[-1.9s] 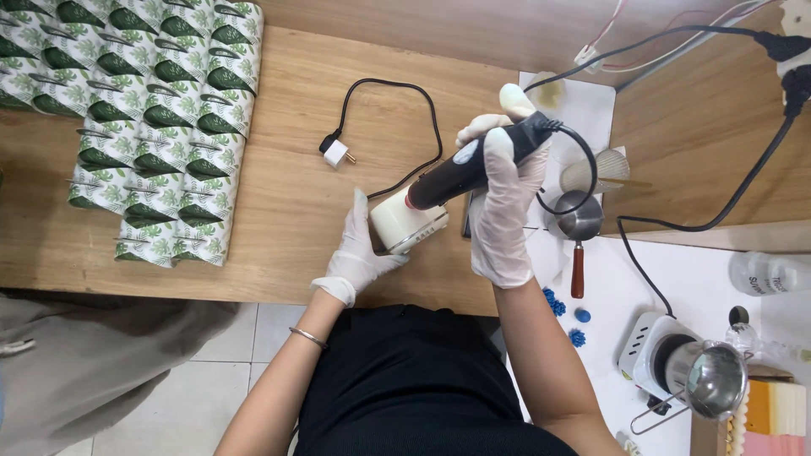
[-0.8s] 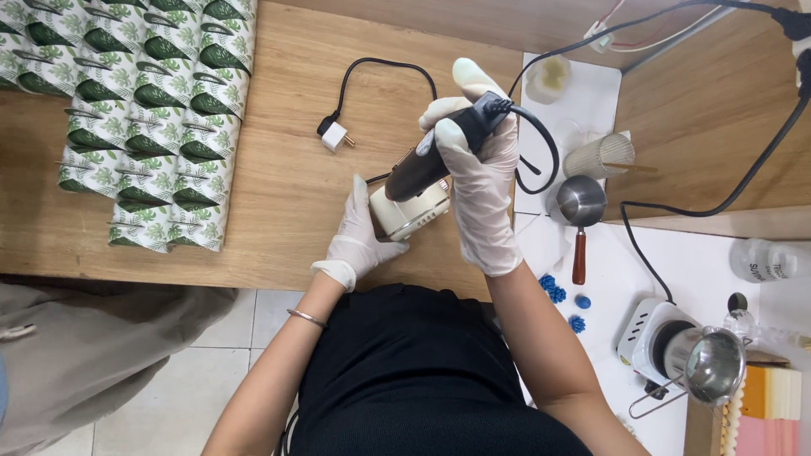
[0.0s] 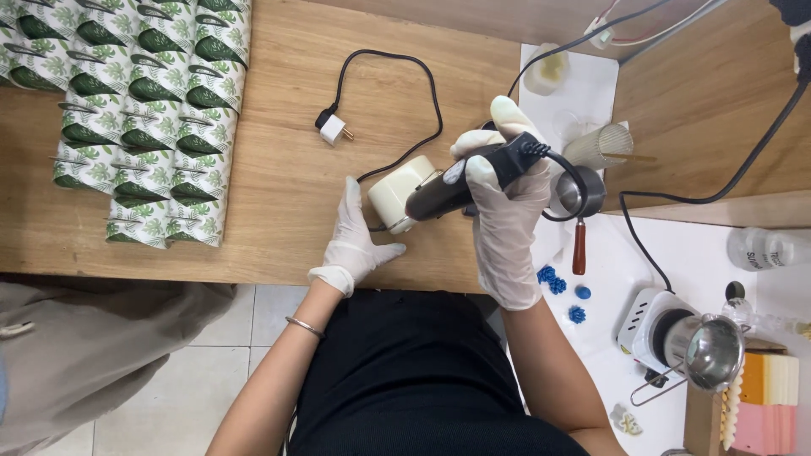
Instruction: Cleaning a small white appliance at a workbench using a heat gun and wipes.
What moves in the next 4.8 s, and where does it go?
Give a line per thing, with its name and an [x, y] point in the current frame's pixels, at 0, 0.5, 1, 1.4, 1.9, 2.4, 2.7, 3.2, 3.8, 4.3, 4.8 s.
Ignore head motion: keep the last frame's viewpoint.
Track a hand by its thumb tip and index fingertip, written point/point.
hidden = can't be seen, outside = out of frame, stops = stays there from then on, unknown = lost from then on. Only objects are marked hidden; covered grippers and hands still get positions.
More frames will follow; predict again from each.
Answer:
small cream-white electric appliance with cord: [403, 194] [403, 194] [403, 194] [403, 194] [403, 194] [407, 204] [415, 214] [419, 212] [423, 199] [436, 203] [437, 197]
black heat gun with red nozzle: [471, 179] [496, 175] [527, 184] [487, 147] [409, 130] [442, 105] [453, 112] [455, 116] [499, 114] [484, 109] [514, 123]
left hand: [403, 250]/[346, 177] [403, 253]/[346, 180] [404, 252]/[346, 178] [400, 255]/[355, 189] [387, 252]/[333, 191] [394, 212]/[380, 200] [421, 228]/[391, 199] [399, 207]/[363, 158] [402, 193]/[406, 191] [416, 182]/[408, 177] [420, 177]/[411, 161]
right hand: [470, 159]/[508, 107] [489, 157]/[530, 119] [534, 166]/[578, 140] [473, 130]/[518, 89] [380, 123]/[404, 63] [424, 78]/[443, 36] [440, 80]/[459, 37] [443, 86]/[462, 46] [495, 69]/[515, 61] [490, 60]/[505, 57] [528, 73]/[542, 73]

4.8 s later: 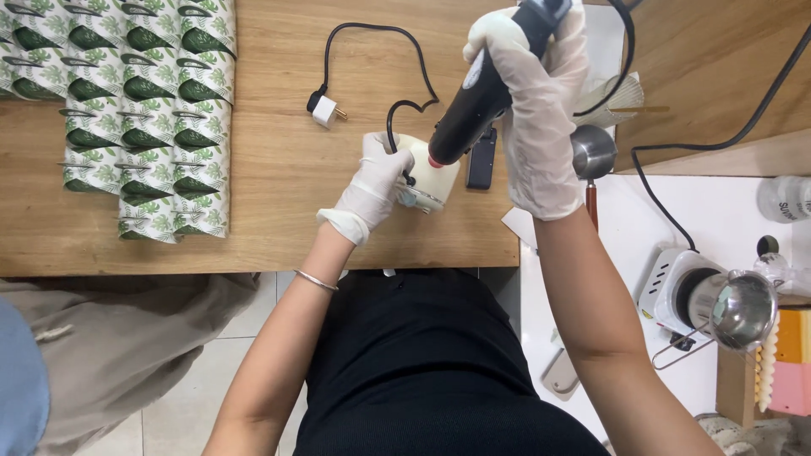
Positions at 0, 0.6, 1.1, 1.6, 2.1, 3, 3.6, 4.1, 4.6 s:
small cream-white electric appliance with cord: [424, 176] [428, 183] [424, 189] [408, 199] [406, 208] [366, 201] [379, 180] [371, 179] [402, 188]
black heat gun with red nozzle: [488, 89] [530, 102] [529, 100] [534, 179] [483, 166] [435, 136] stops
white wipe: [518, 225] [518, 225] [518, 225] [518, 225] [518, 225] [397, 153] [407, 146] [367, 135] [398, 144]
left hand: [410, 157]/[401, 141] [412, 192]/[402, 163] [411, 190]/[395, 175] [389, 213]/[365, 201] [389, 228]/[360, 215] [369, 225]/[343, 224] [387, 206]/[362, 215] [385, 182]/[361, 197] [414, 192]/[385, 181]
right hand: [496, 32]/[513, 30] [558, 56]/[566, 35] [570, 47]/[565, 40] [484, 125]/[499, 116] [460, 170]/[469, 156] [369, 190]/[369, 149] [390, 182]/[404, 145] [357, 146]/[363, 138] [404, 152]/[396, 154]

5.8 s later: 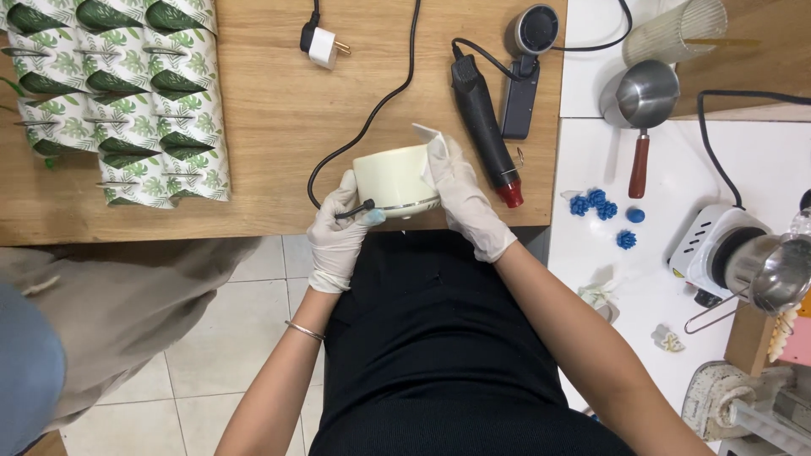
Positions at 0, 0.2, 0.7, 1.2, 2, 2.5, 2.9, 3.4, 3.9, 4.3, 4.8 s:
small cream-white electric appliance with cord: [397, 182] [395, 175] [405, 164] [415, 161] [373, 160] [376, 153] [386, 159] [378, 164] [381, 149] [399, 157] [391, 158]
white wipe: [435, 147] [429, 134] [434, 136] [461, 136] [396, 99] [422, 155] [436, 130] [437, 155] [538, 144] [468, 146] [478, 128]
left hand: [378, 211]/[354, 177] [382, 207]/[356, 175] [399, 195]/[376, 180] [386, 192]/[371, 175] [376, 176]/[333, 147] [371, 166]/[332, 142] [378, 173]/[350, 148] [360, 179]/[349, 150] [312, 176]/[365, 124] [330, 185]/[385, 129] [329, 187]/[379, 136]
right hand: [433, 143]/[435, 132] [419, 142]/[435, 120] [418, 159]/[448, 106] [459, 142]/[449, 117] [400, 114]/[399, 104] [424, 173]/[430, 141] [431, 140]/[427, 135] [436, 142]/[427, 163] [534, 158]/[516, 153] [454, 171]/[461, 155] [472, 143]/[467, 151]

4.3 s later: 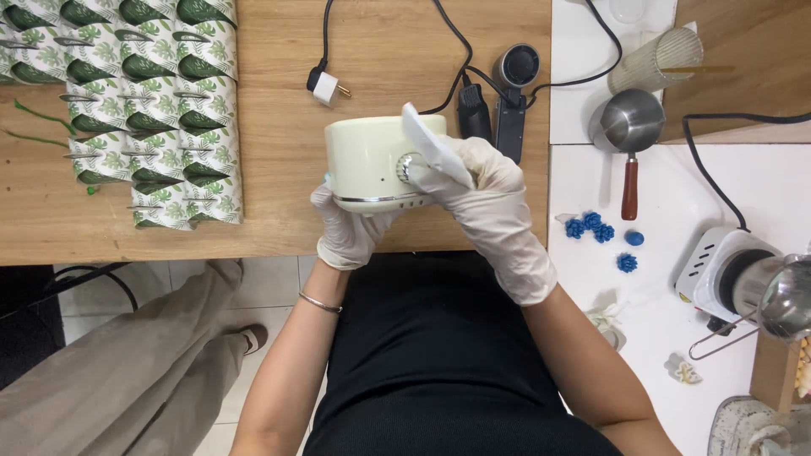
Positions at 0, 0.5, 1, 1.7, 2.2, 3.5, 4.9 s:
small cream-white electric appliance with cord: [380, 163] [375, 165] [383, 166] [393, 157] [389, 149] [404, 158] [404, 166]
white wipe: [433, 147] [444, 131] [426, 149] [489, 139] [437, 157] [536, 136] [512, 139]
left hand: [315, 187]/[370, 141] [316, 190]/[366, 148] [332, 178]/[383, 151] [334, 178]/[379, 143] [331, 172]/[385, 135] [329, 178]/[395, 133] [338, 182]/[406, 142]
right hand: [421, 169]/[430, 156] [439, 145]/[438, 154] [431, 177]/[432, 167] [493, 145]/[465, 147] [439, 172]/[446, 143] [530, 131]/[519, 112] [498, 164]/[494, 127]

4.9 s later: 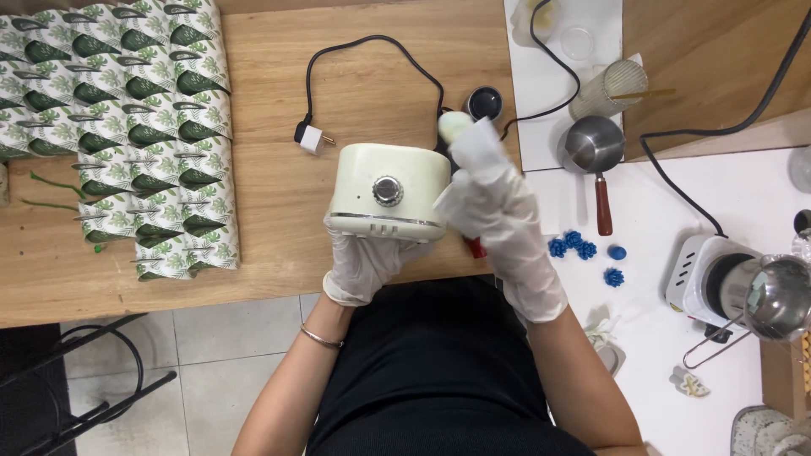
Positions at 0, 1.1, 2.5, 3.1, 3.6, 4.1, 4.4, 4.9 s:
small cream-white electric appliance with cord: [389, 193] [405, 218] [415, 169] [409, 162] [403, 171] [392, 168] [396, 167] [397, 161]
white wipe: [476, 158] [479, 145] [471, 153] [421, 143] [430, 135] [419, 154] [434, 150] [439, 143]
left hand: [331, 210]/[390, 173] [336, 209]/[405, 194] [432, 205]/[368, 127] [407, 176]/[391, 144] [408, 187]/[365, 148] [413, 191]/[348, 139] [442, 212]/[342, 126] [431, 191]/[346, 114]
right hand: [467, 180]/[461, 150] [473, 144]/[438, 138] [454, 170]/[472, 116] [412, 167]/[425, 106] [411, 133]/[421, 116] [404, 143]/[429, 138] [394, 166]/[421, 123] [410, 154]/[450, 112]

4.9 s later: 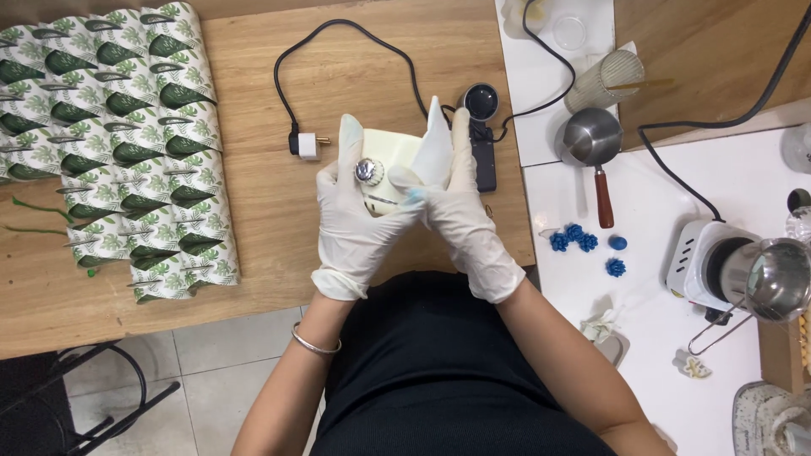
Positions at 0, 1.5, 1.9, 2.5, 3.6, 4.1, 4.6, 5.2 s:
small cream-white electric appliance with cord: [392, 171] [402, 183] [398, 171] [409, 183] [399, 242] [384, 232] [377, 220] [370, 224]
black heat gun with red nozzle: [453, 132] [453, 132] [453, 132] [453, 132] [453, 132] [453, 132] [453, 132] [435, 197]
white wipe: [433, 149] [452, 130] [425, 163] [467, 129] [442, 220] [430, 234] [509, 225] [504, 197]
left hand: [428, 200]/[335, 125] [410, 205]/[362, 148] [377, 183]/[362, 164] [355, 191]/[376, 170] [335, 203]/[416, 198] [335, 231]/[385, 216] [337, 220]/[376, 215] [330, 226]/[334, 228]
right hand: [404, 164]/[444, 115] [425, 140]/[448, 105] [393, 181]/[437, 112] [456, 135]/[451, 122] [433, 221]/[421, 178] [433, 243]/[406, 212] [521, 215]/[538, 184] [402, 167]/[440, 115]

